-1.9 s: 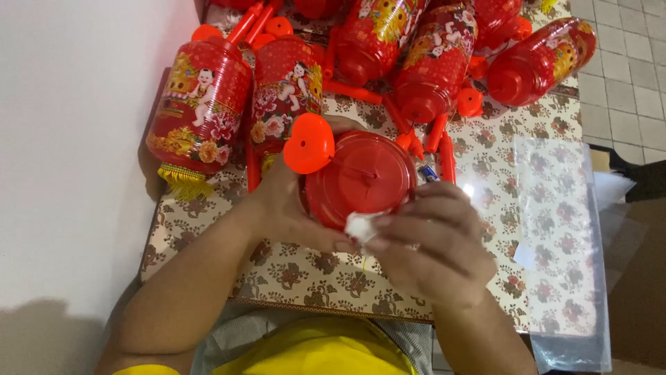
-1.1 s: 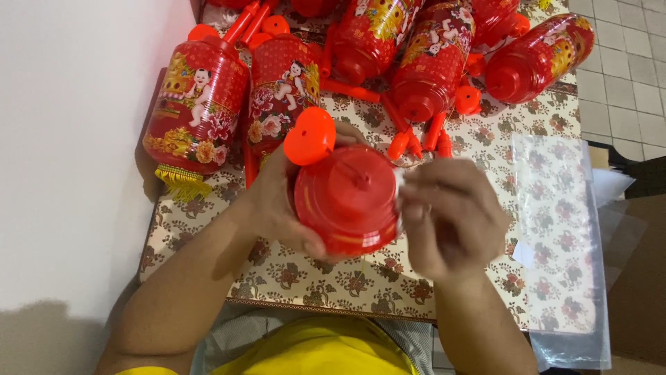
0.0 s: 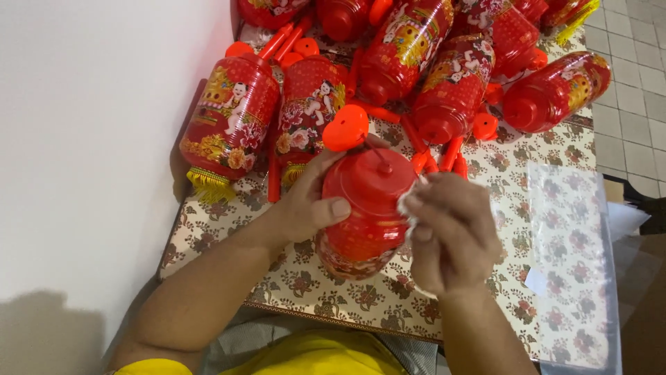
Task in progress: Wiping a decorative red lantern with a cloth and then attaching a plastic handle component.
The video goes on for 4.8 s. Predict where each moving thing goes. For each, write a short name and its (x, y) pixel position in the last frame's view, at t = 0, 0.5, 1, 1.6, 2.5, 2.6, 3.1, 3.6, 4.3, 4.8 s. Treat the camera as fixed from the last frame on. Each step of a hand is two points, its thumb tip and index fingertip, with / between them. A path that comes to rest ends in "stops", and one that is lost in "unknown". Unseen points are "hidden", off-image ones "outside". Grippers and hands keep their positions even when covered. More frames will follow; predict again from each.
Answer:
red decorative lantern with orange cap: (364, 210) (370, 213) (367, 218) (391, 196) (366, 222) (364, 221) (369, 216) (361, 223) (361, 216) (360, 223)
small white wiping cloth: (409, 200) (405, 222) (414, 196) (444, 212) (418, 207) (406, 224) (398, 230) (409, 215) stops
left hand: (369, 219)/(392, 147) (360, 237)/(398, 162) (349, 232)/(394, 161) (368, 219)/(396, 138) (337, 208)/(392, 167) (339, 210)/(392, 170) (355, 192)/(393, 153) (333, 207)/(390, 169) (350, 186)/(381, 153) (340, 235)/(389, 170)
right hand: (420, 227)/(402, 207) (421, 232)/(407, 228) (433, 204)/(418, 198) (378, 237)/(453, 183) (428, 220)/(425, 221) (417, 235)/(413, 235) (425, 238)/(404, 243) (426, 224)/(412, 219) (425, 219)/(401, 226) (427, 228)/(407, 220)

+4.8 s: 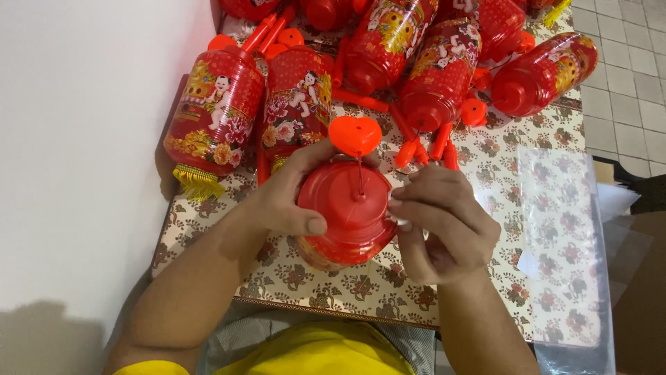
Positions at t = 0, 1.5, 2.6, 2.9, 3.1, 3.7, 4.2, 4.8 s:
red decorative lantern with orange cap: (346, 213) (354, 220) (357, 191) (354, 200) (350, 198) (348, 201) (348, 196) (346, 205)
small white wiping cloth: (394, 204) (395, 208) (368, 224) (392, 213) (397, 191) (388, 182) (370, 210) (382, 202)
left hand: (324, 226)/(374, 158) (341, 242)/(380, 165) (349, 212)/(356, 132) (345, 215)/(361, 134) (339, 210)/(358, 129) (325, 140)/(361, 122) (320, 140)/(345, 126) (328, 159)/(366, 141)
right hand: (414, 215)/(393, 207) (415, 209)/(411, 206) (374, 233)/(378, 237) (406, 214)/(397, 227) (413, 193)/(405, 201) (406, 196)/(399, 189) (389, 218)/(371, 224) (400, 214)/(402, 205)

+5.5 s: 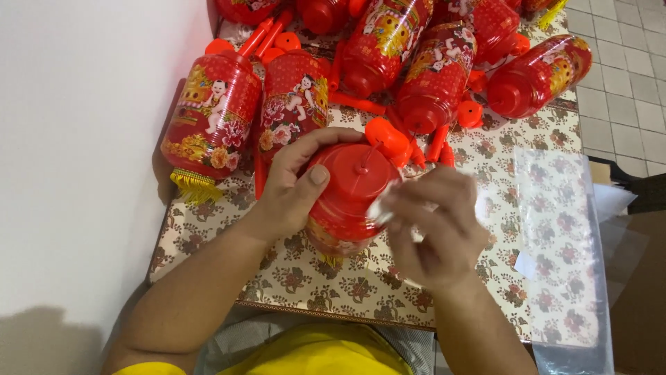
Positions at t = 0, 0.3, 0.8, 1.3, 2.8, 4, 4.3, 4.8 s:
red decorative lantern with orange cap: (350, 198) (347, 202) (344, 211) (338, 209) (348, 194) stops
small white wiping cloth: (380, 209) (395, 191) (394, 200) (397, 181) (383, 201) (388, 196) (383, 191) (402, 169)
left hand: (323, 172)/(357, 138) (320, 184)/(362, 145) (322, 188)/(365, 158) (273, 139)/(344, 122) (328, 198)/(348, 117) (331, 220)/(346, 119) (348, 227)/(355, 132) (338, 218)/(353, 125)
right hand: (398, 210)/(385, 210) (410, 194)/(402, 197) (403, 212)/(397, 204) (405, 192)/(399, 177) (405, 210)/(402, 216) (390, 210)/(383, 224) (408, 201)/(385, 208) (419, 179)/(408, 175)

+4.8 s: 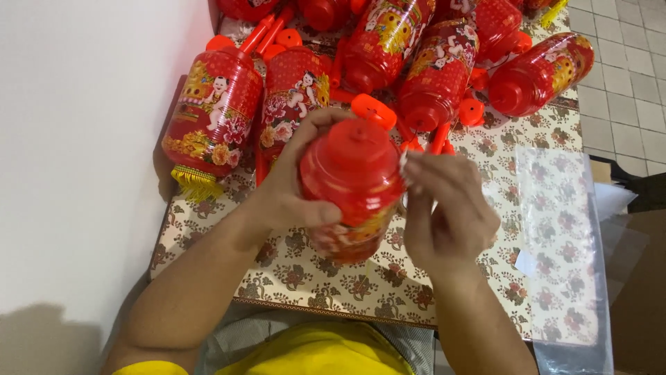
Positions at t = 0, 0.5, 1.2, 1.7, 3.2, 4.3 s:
red decorative lantern with orange cap: (352, 190) (337, 187) (337, 195) (344, 199) (354, 195) (355, 194)
small white wiping cloth: (404, 167) (354, 231) (378, 209) (391, 206) (403, 175) (405, 177)
left hand: (340, 216)/(356, 122) (302, 163)/(324, 102) (296, 171)/(347, 109) (314, 194)/(352, 121) (337, 203)/(351, 127) (346, 224)/(360, 134)
right hand: (421, 177)/(410, 173) (366, 240)/(350, 243) (395, 222)/(378, 219) (415, 217)/(400, 226) (418, 181)/(415, 178) (427, 181)/(411, 183)

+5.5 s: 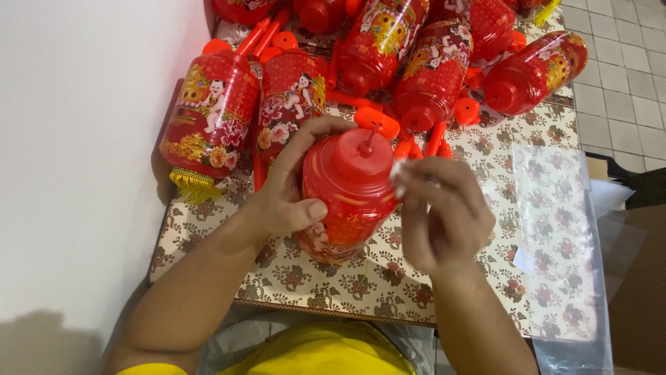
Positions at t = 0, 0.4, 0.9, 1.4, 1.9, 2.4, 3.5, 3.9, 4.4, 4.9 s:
red decorative lantern with orange cap: (349, 195) (346, 197) (348, 199) (340, 191) (335, 184) (344, 190) (355, 184) (357, 190) (351, 205) (343, 212)
small white wiping cloth: (398, 175) (389, 196) (401, 173) (380, 208) (364, 211) (401, 171) (387, 190) (384, 201) (399, 179) (394, 194)
left hand: (328, 208)/(350, 131) (329, 210)/(351, 132) (332, 210)/(353, 134) (298, 173)/(335, 111) (287, 133)/(340, 115) (307, 167)/(342, 112) (345, 218)/(357, 123) (349, 229)/(362, 136) (330, 213)/(352, 139) (319, 223)/(349, 144)
right hand: (416, 185)/(402, 183) (408, 207)/(389, 215) (423, 177)/(402, 176) (399, 207)/(385, 216) (385, 215)/(375, 230) (401, 186)/(403, 184) (404, 198)/(400, 198) (408, 204)/(398, 215) (418, 182)/(406, 183) (409, 198)/(402, 202)

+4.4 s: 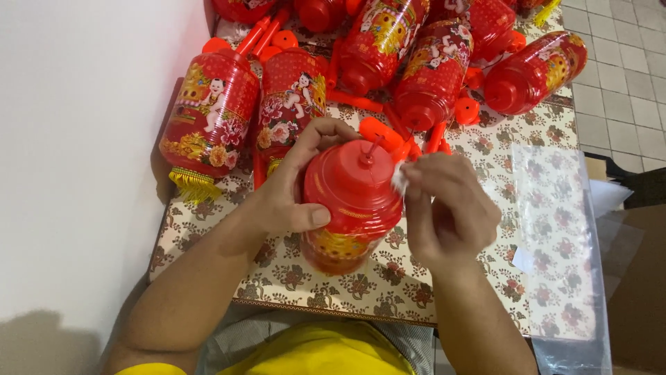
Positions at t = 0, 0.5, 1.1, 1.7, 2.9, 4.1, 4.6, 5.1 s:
red decorative lantern with orange cap: (352, 205) (343, 212) (346, 202) (344, 199) (347, 204) (343, 204) (340, 187) (338, 181)
small white wiping cloth: (400, 179) (395, 194) (402, 174) (391, 176) (397, 192) (408, 185) (371, 208) (361, 212)
left hand: (331, 214)/(352, 139) (320, 223)/(350, 144) (326, 190)/(355, 138) (328, 183)/(352, 136) (332, 224)/(357, 145) (326, 218)/(352, 135) (301, 159)/(331, 110) (297, 130)/(327, 105)
right hand: (418, 182)/(406, 183) (409, 197)/(402, 202) (414, 183)/(405, 181) (405, 186)/(398, 187) (408, 194)/(401, 196) (411, 192)/(414, 182) (393, 214)/(380, 216) (384, 217)/(368, 230)

